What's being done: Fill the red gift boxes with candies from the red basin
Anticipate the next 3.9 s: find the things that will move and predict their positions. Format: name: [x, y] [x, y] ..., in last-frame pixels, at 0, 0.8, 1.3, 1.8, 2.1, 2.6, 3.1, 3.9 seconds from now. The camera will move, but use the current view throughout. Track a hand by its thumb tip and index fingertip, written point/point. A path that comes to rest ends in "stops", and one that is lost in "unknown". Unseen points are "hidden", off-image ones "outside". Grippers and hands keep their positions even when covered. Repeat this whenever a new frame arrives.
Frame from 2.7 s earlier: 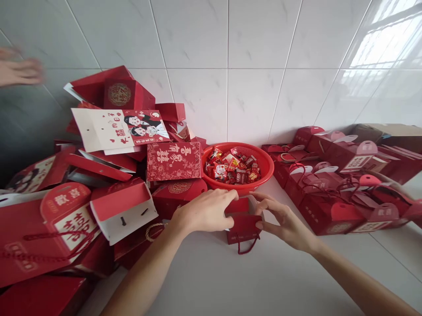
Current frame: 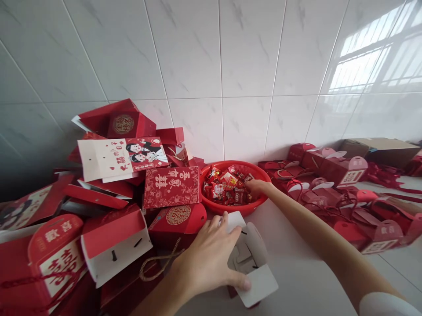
small red gift box with red cord handles: [247, 259] [240, 253] stops
handful of red wrapped candies: hidden [242, 184] [245, 180] [255, 174] [254, 174] [250, 176] [250, 180] [253, 177]
left hand: [251, 290]/[241, 231] [228, 198]/[231, 195] [228, 199]/[230, 195] [228, 199]/[230, 195] [226, 198]/[229, 194] [225, 198]/[228, 195] stops
right hand: [255, 198]/[247, 194] [240, 188]/[237, 187] [235, 184]/[238, 182] [246, 166]/[248, 169] [247, 170]/[250, 170] [242, 177]/[245, 176] [246, 186]/[247, 181] [242, 175]/[246, 175]

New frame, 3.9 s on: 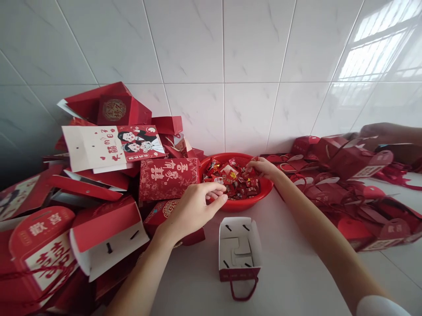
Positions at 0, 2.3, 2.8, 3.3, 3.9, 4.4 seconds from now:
handful of red wrapped candies: [255, 170] [241, 202] [241, 234] [234, 251] [234, 251] hidden
left hand: [226, 195]/[228, 193] [228, 248]/[224, 237] [227, 249]/[227, 232] [224, 250]/[223, 230] [215, 243]/[228, 229] [230, 265]/[233, 244]
right hand: [243, 168]/[247, 169] [224, 202]/[234, 206] [225, 206]/[233, 208] [227, 211]/[228, 218] [248, 264]/[254, 244] [248, 236]/[246, 219]

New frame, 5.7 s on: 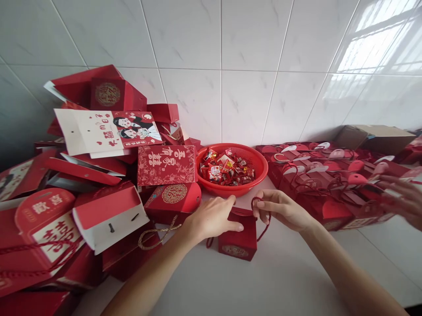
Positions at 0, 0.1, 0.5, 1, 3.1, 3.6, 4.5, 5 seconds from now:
small red gift box with red cord handles: [238, 234] [239, 232] [243, 234] [249, 218] [357, 182] stops
red gift box with twine handles: [173, 203] [173, 203] [173, 203] [173, 203] [173, 203] [173, 203] [234, 231] [234, 236]
flat red floral box with gold characters: [167, 165] [167, 165] [167, 165] [167, 165] [171, 166] [172, 167] [190, 239] [190, 239]
left hand: [240, 226]/[234, 209] [242, 222]/[235, 209] [231, 210]/[240, 194] [260, 211]/[260, 177] [169, 162]/[161, 146] [168, 161]/[159, 147] [233, 203]/[233, 206] [224, 196]/[230, 204]
right hand: [256, 206]/[257, 209] [255, 207]/[251, 206] [249, 213]/[241, 209] [246, 204]/[246, 202] [342, 173]/[350, 170] [202, 230]/[206, 219] [246, 204]/[246, 212] [242, 210]/[247, 218]

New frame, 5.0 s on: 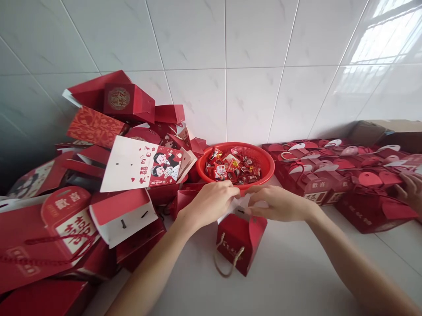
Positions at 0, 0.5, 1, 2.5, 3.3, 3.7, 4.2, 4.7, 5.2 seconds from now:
red gift box with twine handles: [240, 235] [253, 245] [252, 232] [242, 221] stops
red and gold candy packet: hidden hidden hidden [225, 169] [217, 157] [219, 160] stops
left hand: [230, 195]/[236, 203] [241, 213]/[243, 218] [236, 211]/[243, 221] [236, 177]/[233, 168] [215, 158]/[214, 158] [217, 160]/[216, 155] [219, 162]/[218, 159] stops

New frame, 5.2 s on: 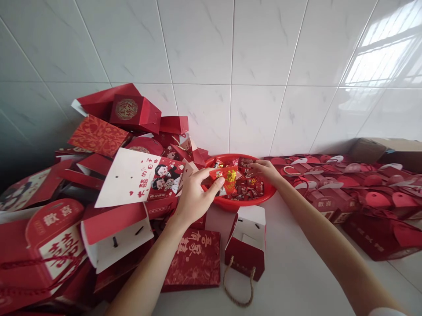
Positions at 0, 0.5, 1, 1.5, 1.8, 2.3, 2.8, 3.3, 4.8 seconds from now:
handful of dark red wrapped candies: [248, 167] [254, 170] [252, 171] [249, 172] [263, 166] [260, 173] [251, 181] [253, 179] [254, 175]
right hand: [248, 164]/[250, 168] [249, 167]/[252, 166] [239, 183]/[241, 179] [242, 170]/[241, 173] [257, 158]/[256, 159] [255, 167]/[253, 167] [249, 189]/[247, 188] [243, 179]/[248, 180] [246, 174]/[250, 174]

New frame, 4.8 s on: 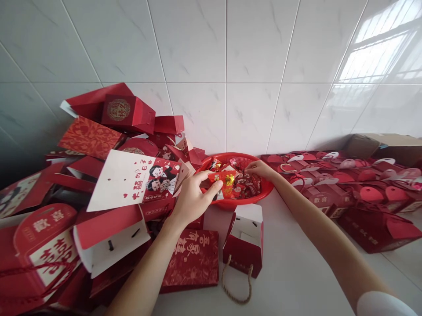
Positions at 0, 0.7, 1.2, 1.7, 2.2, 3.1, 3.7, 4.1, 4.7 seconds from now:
red gift box with twine handles: [243, 241] [243, 241] [243, 241] [243, 241] [244, 245] [247, 262] [243, 264] [239, 269] [247, 260]
red and gold candy packet: [224, 181] [220, 178] [227, 182] [261, 208] [248, 237] [242, 255] hidden hidden hidden
handful of dark red wrapped candies: [251, 174] [246, 202] [244, 236] hidden hidden hidden hidden hidden hidden
left hand: [222, 181]/[222, 181] [219, 177]/[217, 179] [226, 183]/[226, 179] [246, 219]/[245, 197] [232, 244]/[228, 231] [244, 274]/[229, 248] [233, 255]/[236, 242] [226, 256]/[226, 244] [239, 248]/[233, 247]
right hand: [243, 173]/[247, 173] [233, 186]/[236, 193] [245, 187]/[241, 189] [256, 191]/[250, 190] [251, 213]/[243, 219] [261, 246]/[266, 236] [267, 222]/[274, 224] [255, 252]/[274, 254] [266, 228]/[278, 230]

